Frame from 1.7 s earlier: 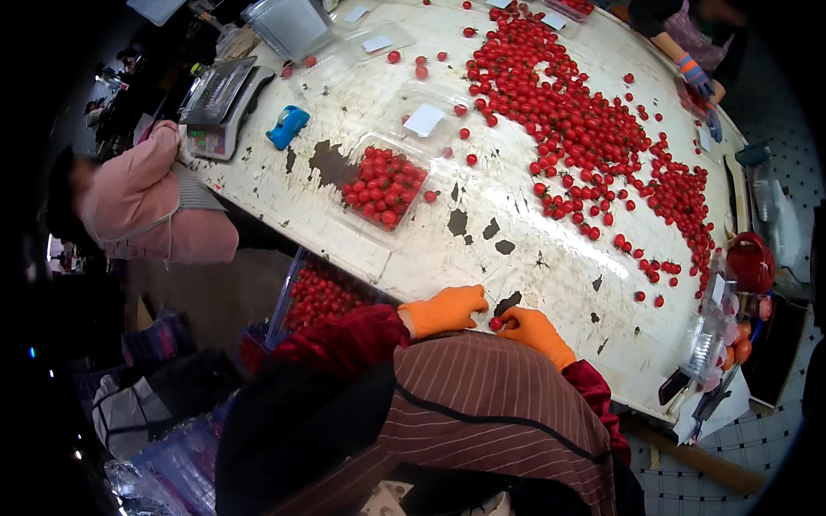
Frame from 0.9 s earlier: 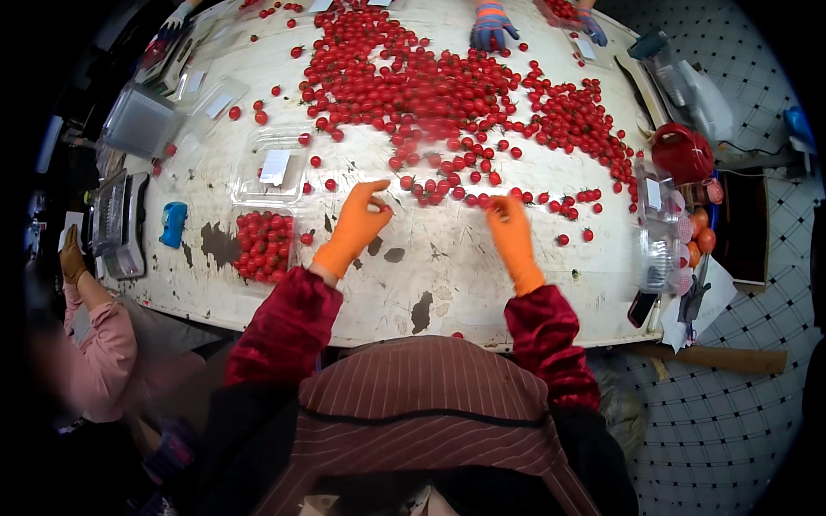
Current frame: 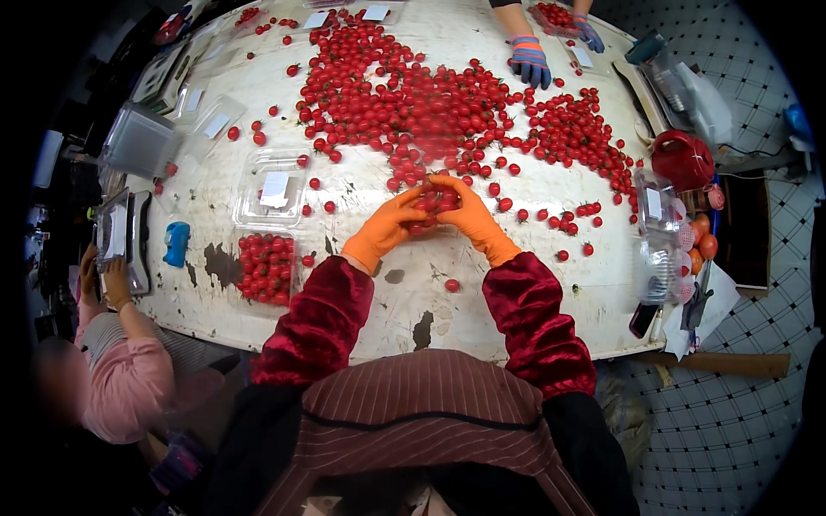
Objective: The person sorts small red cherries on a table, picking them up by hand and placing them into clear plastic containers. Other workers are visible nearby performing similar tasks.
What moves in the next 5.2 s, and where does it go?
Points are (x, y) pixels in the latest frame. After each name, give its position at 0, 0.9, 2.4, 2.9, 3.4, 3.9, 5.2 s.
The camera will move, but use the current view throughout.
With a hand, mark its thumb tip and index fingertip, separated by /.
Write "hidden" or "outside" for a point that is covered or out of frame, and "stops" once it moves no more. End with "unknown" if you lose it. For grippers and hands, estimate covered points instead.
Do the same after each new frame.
handful of red cherry tomatoes: (432, 205) (415, 220) (420, 250) (421, 287) (296, 244) hidden hidden
left hand: (425, 209)/(434, 187) (386, 208)/(412, 179) (380, 224)/(408, 209) (398, 246)/(435, 250) (283, 244)/(288, 232) (349, 333)/(359, 327) (354, 257)/(351, 235)
right hand: (439, 219)/(430, 180) (459, 238)/(465, 217) (436, 253)/(446, 227) (417, 250)/(416, 237) (428, 240)/(427, 232) (364, 329)/(351, 308) (475, 275)/(479, 258)

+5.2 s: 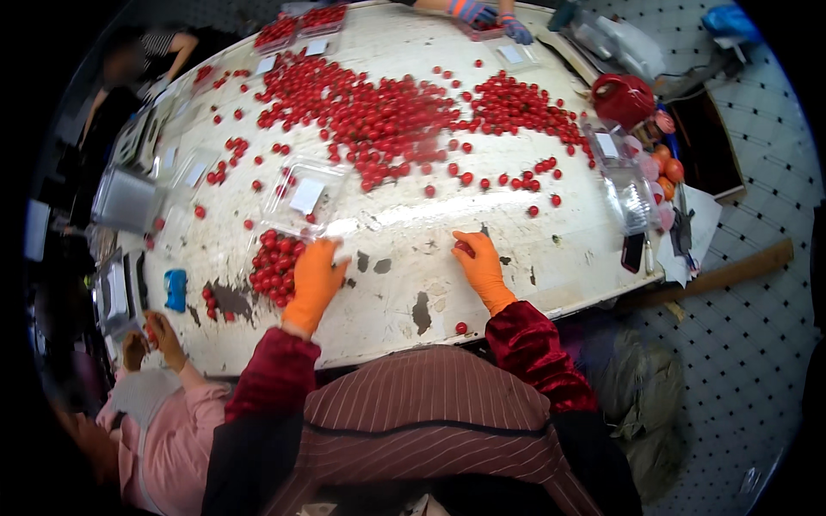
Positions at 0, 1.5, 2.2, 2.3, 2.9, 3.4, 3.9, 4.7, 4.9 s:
handful of red cherry tomatoes: hidden (426, 188) (389, 210) (395, 213) (386, 229) (375, 237) (345, 256) hidden hidden
left hand: (342, 260)/(335, 239) (404, 173)/(431, 169) (359, 206)/(381, 182) (365, 205)/(387, 182) (352, 219)/(373, 193) (335, 226)/(361, 194) (299, 255)/(321, 225) (369, 264)/(362, 241) (374, 267)/(375, 245)
right hand: (457, 252)/(457, 236) (431, 195)/(415, 170) (417, 198)/(416, 179) (409, 204)/(407, 185) (402, 205)/(396, 184) (409, 224)/(405, 215) (410, 226)/(405, 217) (415, 243)/(408, 216) (411, 240)/(396, 232)

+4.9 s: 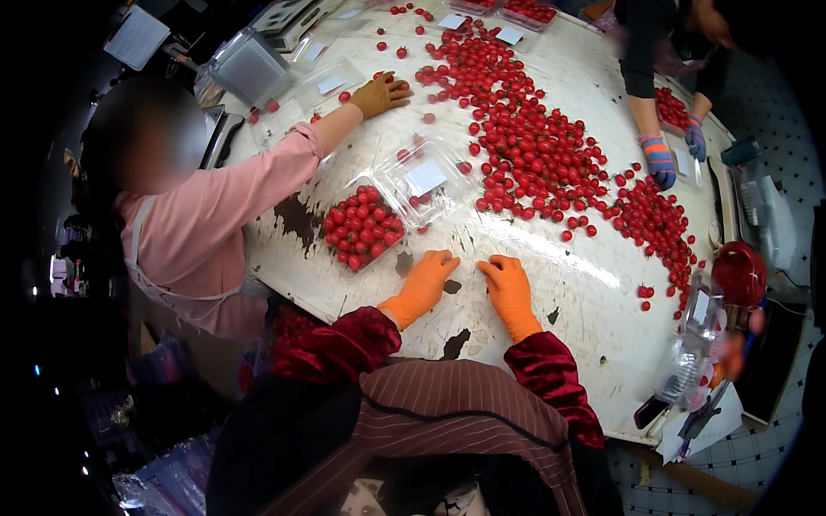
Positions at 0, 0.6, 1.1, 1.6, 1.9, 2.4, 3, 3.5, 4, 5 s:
handful of red cherry tomatoes: hidden (536, 217) (534, 219) (494, 223) (486, 228) (461, 235) (364, 213) hidden hidden hidden
left hand: (444, 276)/(458, 258) (516, 228)/(519, 185) (528, 206)/(535, 206) (482, 207)/(501, 190) (465, 207)/(495, 188) (434, 217)/(470, 196) (379, 228)/(379, 205) (321, 219)/(316, 195) (361, 332)/(361, 327) (422, 247)/(399, 207)
right hand: (491, 276)/(484, 261) (531, 238)/(551, 202) (539, 228)/(538, 201) (537, 241)/(543, 210) (544, 262)/(548, 237) (528, 264)/(530, 238) (512, 272)/(514, 249) (510, 280)/(514, 257) (501, 285)/(503, 262) (616, 306)/(638, 299)

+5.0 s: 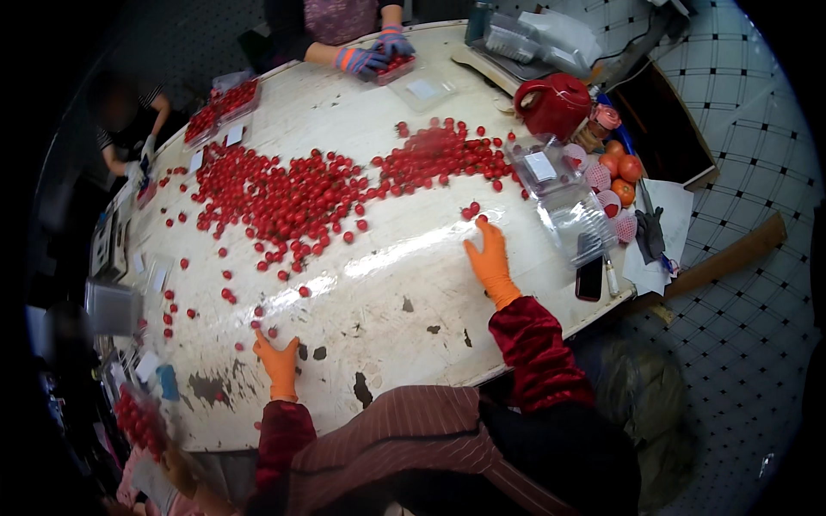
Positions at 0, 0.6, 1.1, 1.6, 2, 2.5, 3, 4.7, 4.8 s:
empty clear plastic clamshell container: (563, 200) (563, 200) (563, 200) (563, 200) (563, 204) (542, 275) (477, 332) stops
left hand: (296, 341)/(258, 328) (306, 312)/(270, 295) (304, 314)/(268, 296) (303, 310)/(267, 293) (304, 307)/(269, 292) (303, 301)/(270, 286) (298, 306)/(264, 291) (308, 318)/(283, 308) (309, 318)/(284, 307)
right hand: (464, 244)/(477, 221) (519, 189)/(541, 170) (478, 167)/(493, 159) (350, 194)/(373, 160) (517, 212)/(538, 187) (535, 324)/(541, 320) (567, 209)/(581, 195) (450, 134)/(459, 117) (432, 134)/(440, 115)

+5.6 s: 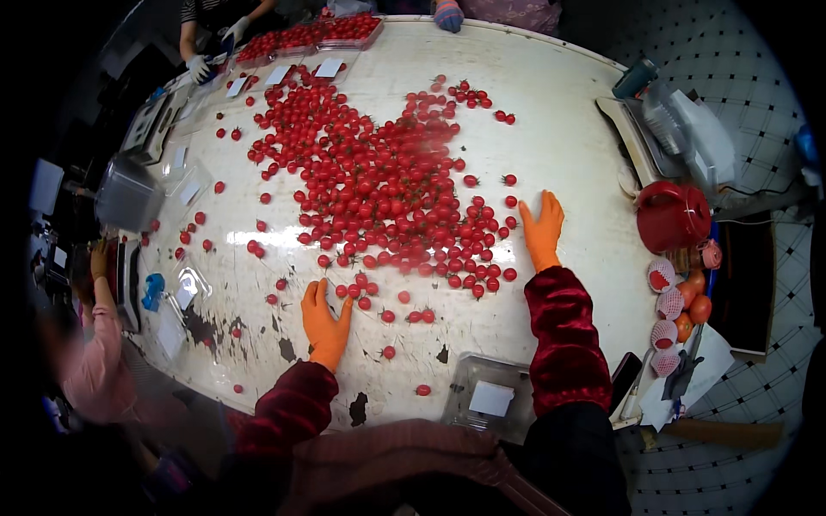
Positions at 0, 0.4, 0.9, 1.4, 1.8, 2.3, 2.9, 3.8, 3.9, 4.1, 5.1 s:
empty clear plastic clamshell container: (493, 397) (493, 397) (521, 393) (592, 287) (529, 252) (529, 258) (608, 293) stops
left hand: (347, 302)/(321, 283) (349, 300)/(323, 281) (350, 293)/(325, 275) (348, 294)/(324, 276) (351, 299)/(326, 280) (346, 293)/(323, 275) (347, 297)/(324, 279) (338, 294)/(314, 276) (337, 293)/(314, 276) (362, 255)/(354, 238) (250, 414)/(250, 407)
right hand: (511, 195)/(535, 179) (390, 192)/(409, 159) (520, 365)/(525, 352) (615, 253)/(632, 242) (564, 217)/(565, 203) (559, 229)/(572, 223) (530, 235)/(540, 215) (415, 300)/(424, 285) (410, 307)/(418, 293) (369, 374)/(372, 361) (346, 390)/(343, 372)

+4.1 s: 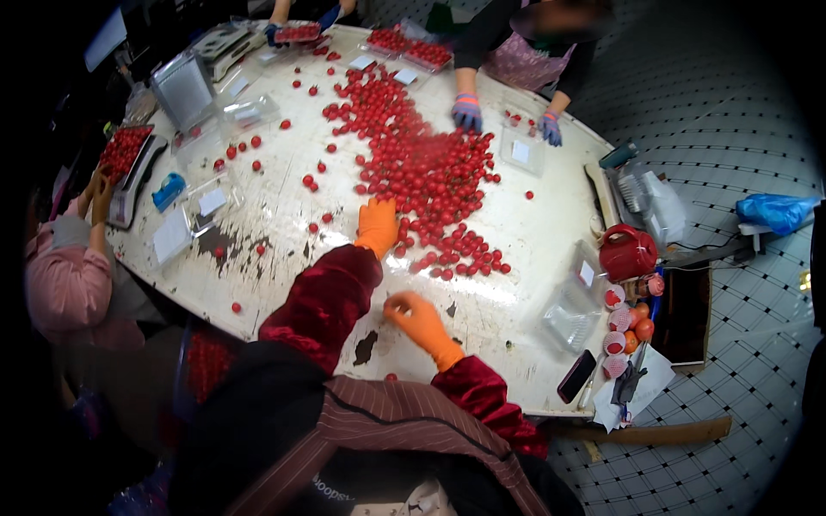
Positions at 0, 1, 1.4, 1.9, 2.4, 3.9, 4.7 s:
single red cherry tomato: (391, 377) (391, 377) (391, 377) (429, 335) stops
left hand: (395, 223)/(393, 207) (222, 351)/(224, 345) (257, 317)/(251, 308) (383, 275)/(380, 245) (381, 173)/(378, 168) (228, 356)/(223, 353) (380, 232)/(378, 220)
right hand: (390, 311)/(393, 302) (364, 323)/(364, 307) (426, 323)/(435, 305) (425, 320)/(457, 291) (416, 278)/(434, 252) (436, 242)/(450, 228) (422, 340)/(436, 320)

